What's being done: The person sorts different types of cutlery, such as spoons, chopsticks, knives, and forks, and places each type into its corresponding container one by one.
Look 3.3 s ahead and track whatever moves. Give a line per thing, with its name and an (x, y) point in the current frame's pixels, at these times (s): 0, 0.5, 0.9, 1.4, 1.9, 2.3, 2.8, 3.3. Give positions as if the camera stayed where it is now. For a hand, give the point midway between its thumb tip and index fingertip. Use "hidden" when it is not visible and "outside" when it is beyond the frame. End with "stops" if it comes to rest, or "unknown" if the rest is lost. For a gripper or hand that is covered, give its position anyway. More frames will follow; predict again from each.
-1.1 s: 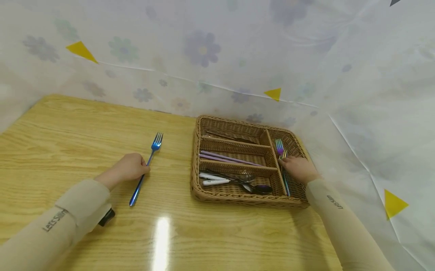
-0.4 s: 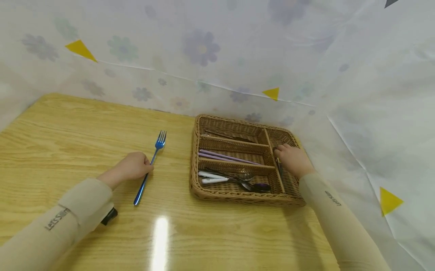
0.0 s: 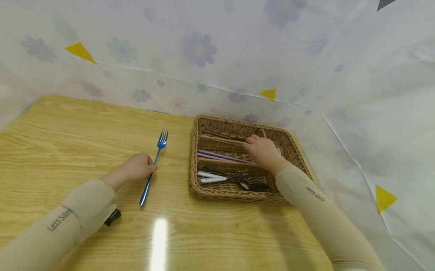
blue metal fork: (154, 166) (154, 165) (159, 161) (167, 157) (190, 165) (206, 160) (239, 158) (274, 158)
left hand: (156, 170) (158, 168) (164, 162) (171, 157) (185, 166) (189, 170) (184, 169) (181, 168)
right hand: (248, 149) (225, 157) (215, 158) (206, 158) (197, 164) (206, 165) (241, 157) (275, 157)

